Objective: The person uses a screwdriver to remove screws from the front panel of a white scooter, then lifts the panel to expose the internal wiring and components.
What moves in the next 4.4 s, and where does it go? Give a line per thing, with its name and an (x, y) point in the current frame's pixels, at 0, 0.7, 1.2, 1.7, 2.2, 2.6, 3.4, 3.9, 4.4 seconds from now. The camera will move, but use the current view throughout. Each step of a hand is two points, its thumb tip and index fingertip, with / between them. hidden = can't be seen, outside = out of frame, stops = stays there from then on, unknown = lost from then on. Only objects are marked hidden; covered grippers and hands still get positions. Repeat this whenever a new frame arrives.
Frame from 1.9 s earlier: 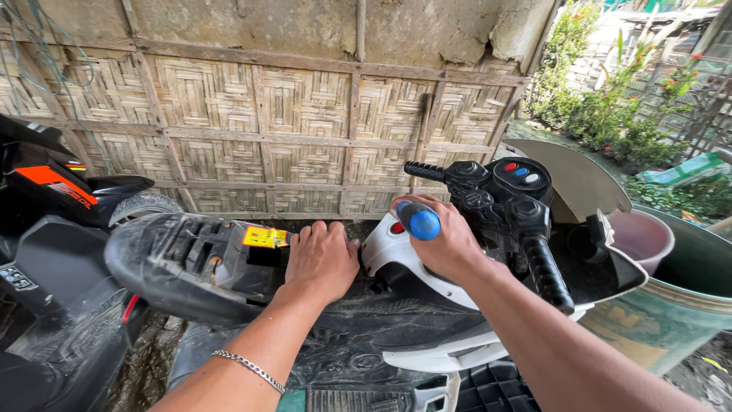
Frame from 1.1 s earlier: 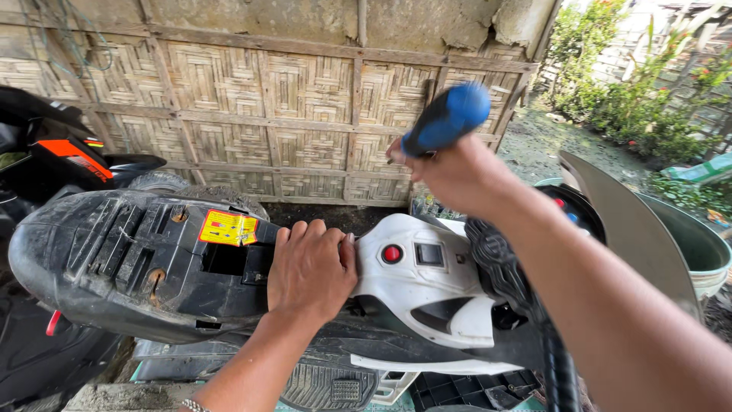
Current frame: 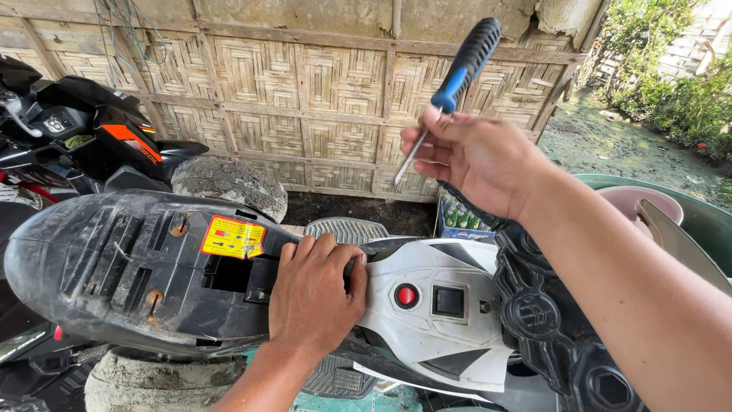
blue and black screwdriver: (446, 98) (430, 119) (456, 129) (436, 156) (446, 154) (445, 134) (439, 147) (439, 160) (441, 163)
black and white toy scooter: (360, 303) (371, 322) (368, 320) (379, 325) (379, 335) (376, 323) (373, 322) (377, 333) (382, 331)
left hand: (363, 260)/(355, 262) (362, 275)/(364, 266) (363, 272)/(360, 276) (374, 277)/(369, 280) (373, 284)/(368, 289) (372, 273)/(367, 279) (413, 245)/(410, 240) (433, 251)/(433, 247) (449, 238)/(444, 239)
right hand: (433, 110)/(425, 123) (429, 139)/(425, 151) (446, 154)/(451, 153) (436, 177)/(436, 183) (438, 178)/(452, 178) (429, 169)/(445, 167) (433, 170)/(432, 178) (437, 179)/(442, 188) (445, 185)/(448, 190)

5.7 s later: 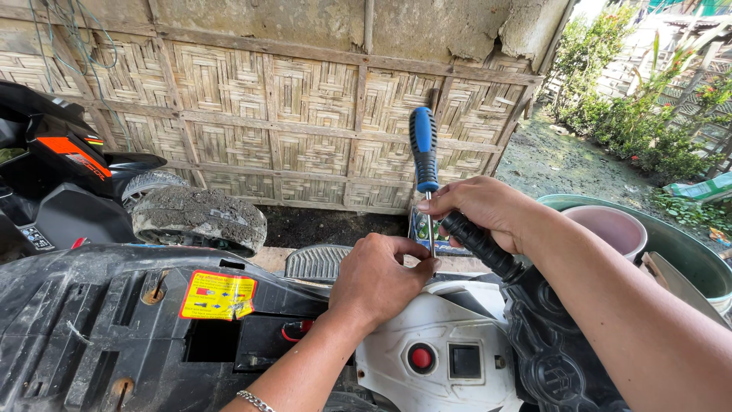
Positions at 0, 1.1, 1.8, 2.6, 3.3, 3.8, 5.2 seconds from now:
blue and black screwdriver: (427, 179) (420, 165) (417, 171) (411, 174) (363, 106) (293, 126) (224, 154)
black and white toy scooter: (364, 353) (354, 319) (350, 321) (346, 328) (331, 315) (335, 315) (326, 303)
left hand: (434, 267)/(428, 262) (422, 244)/(415, 246) (428, 246)/(411, 255) (420, 251)/(411, 257) (348, 257)/(342, 260) (323, 265)/(306, 273) (162, 221)/(148, 228)
right hand: (421, 204)/(427, 212) (411, 186)/(411, 176) (409, 193)/(413, 175) (405, 196)/(414, 176) (337, 142)/(353, 114) (260, 157)/(274, 137) (178, 184)/(198, 166)

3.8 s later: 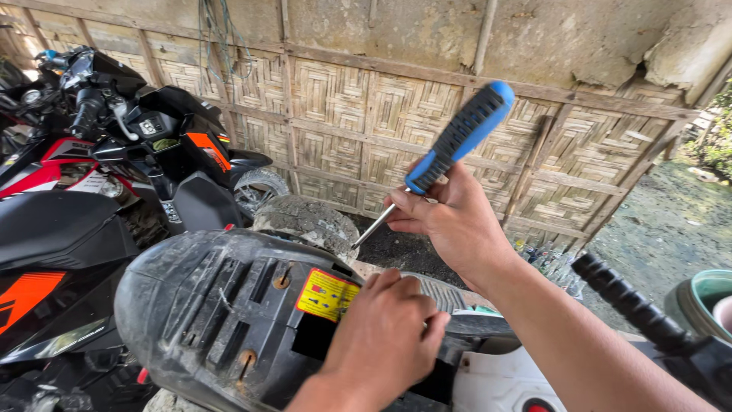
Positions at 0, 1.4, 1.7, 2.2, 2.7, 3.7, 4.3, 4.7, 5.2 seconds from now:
blue and black screwdriver: (435, 164) (362, 185) (358, 198) (358, 191) (428, 146) (346, 228) (353, 225) (358, 214) (407, 175)
black and white toy scooter: (452, 378) (451, 367) (450, 367) (442, 361) (445, 371) (440, 364) (439, 370) (444, 368) (445, 369)
yellow warning sticker: (327, 295) (327, 295) (327, 295) (327, 295) (327, 295) (327, 281) (327, 282) (328, 279) (349, 217)
left hand: (444, 316)/(423, 320) (305, 248)/(291, 251) (307, 254)/(293, 258) (294, 232)/(276, 230) (290, 230)/(274, 237) (285, 218)/(269, 234) (284, 219)/(268, 231) (289, 225)/(275, 233) (290, 227)/(275, 235)
right hand: (397, 192)/(410, 172) (319, 210)/(336, 193) (315, 222)/(328, 204) (309, 216)/(319, 203) (382, 171)/(388, 168) (339, 278)/(363, 274) (330, 280)/(360, 263) (331, 268)/(360, 241) (370, 217)/(395, 206)

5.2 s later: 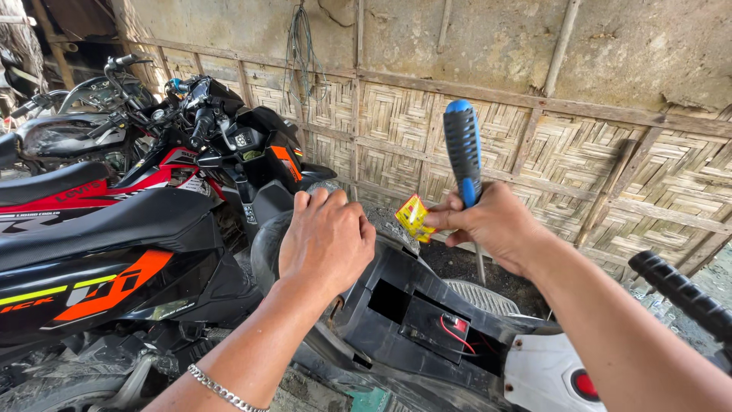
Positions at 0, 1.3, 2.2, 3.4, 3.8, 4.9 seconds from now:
blue and black screwdriver: (469, 187) (383, 272) (432, 210) (431, 208) (530, 168) (622, 181)
black and white toy scooter: (494, 364) (481, 327) (480, 319) (475, 316) (478, 319) (489, 361)
yellow warning sticker: (415, 219) (350, 309) (376, 208) (385, 212) (386, 411) (386, 411)
left hand: (365, 223)/(352, 229) (365, 198)/(351, 203) (368, 194)/(353, 200) (367, 194)/(357, 201) (362, 198)/(354, 201) (525, 282)/(510, 300)
right hand: (433, 222)/(456, 213) (365, 325)/(380, 307) (397, 230)/(421, 233) (388, 230)/(429, 239) (500, 167)/(509, 186) (600, 198)/(596, 183)

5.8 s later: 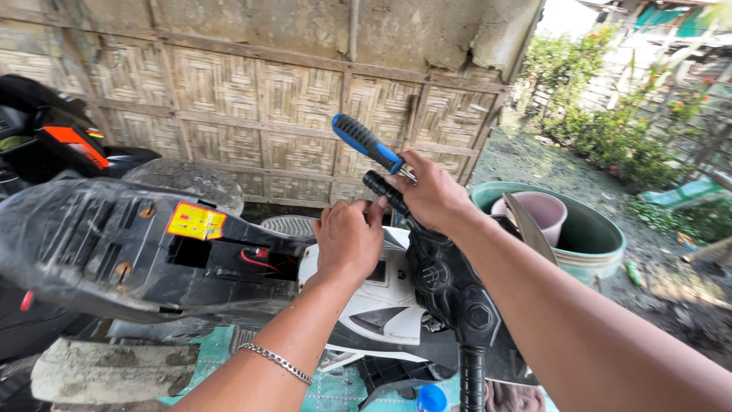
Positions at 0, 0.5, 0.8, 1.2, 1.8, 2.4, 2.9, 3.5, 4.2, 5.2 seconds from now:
blue and black screwdriver: (389, 160) (404, 171) (409, 155) (423, 133) (473, 174) (456, 178) (442, 175) (439, 179) (431, 181) (425, 182)
black and white toy scooter: (309, 280) (303, 296) (308, 295) (315, 303) (317, 323) (324, 324) (326, 326) (315, 324) stops
left hand: (380, 201)/(372, 216) (392, 194)/(374, 223) (401, 201)/(381, 229) (414, 213)/(389, 243) (424, 223)/(401, 240) (427, 221)/(407, 242) (431, 224)/(413, 245) (392, 205)/(392, 255) (392, 209)/(394, 255) (394, 206)/(391, 259)
right hand: (392, 178)/(402, 156) (400, 185)/(413, 175) (420, 163)/(414, 176) (423, 147)/(419, 142) (458, 185)/(454, 181) (439, 181)/(439, 182) (427, 178)/(429, 182) (424, 181)/(425, 187) (419, 191)/(418, 185) (416, 185)/(412, 186)

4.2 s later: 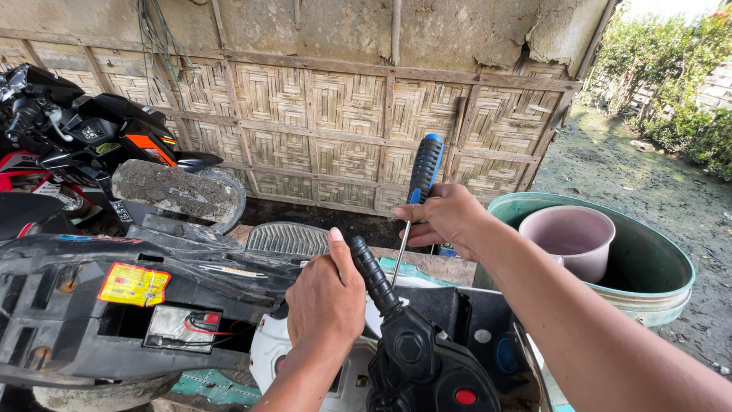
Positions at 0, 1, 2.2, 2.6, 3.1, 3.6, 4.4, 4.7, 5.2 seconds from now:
blue and black screwdriver: (416, 199) (407, 200) (402, 200) (398, 205) (397, 204) (392, 202) (390, 206) (403, 207) (392, 206)
left hand: (340, 230)/(354, 279) (344, 228)/(351, 284) (344, 234)/(351, 287) (336, 232)/(362, 270) (372, 216)/(372, 222) (381, 247)/(378, 247) (387, 277)/(390, 275) (388, 281)/(386, 275) (388, 291)/(386, 285)
right hand: (397, 210)/(405, 202) (391, 204)/(396, 203) (388, 206)/(390, 205) (390, 210)/(398, 203) (386, 212)/(392, 198) (384, 204)/(388, 199) (391, 204)/(381, 199) (379, 235)/(387, 227) (383, 249)/(386, 241)

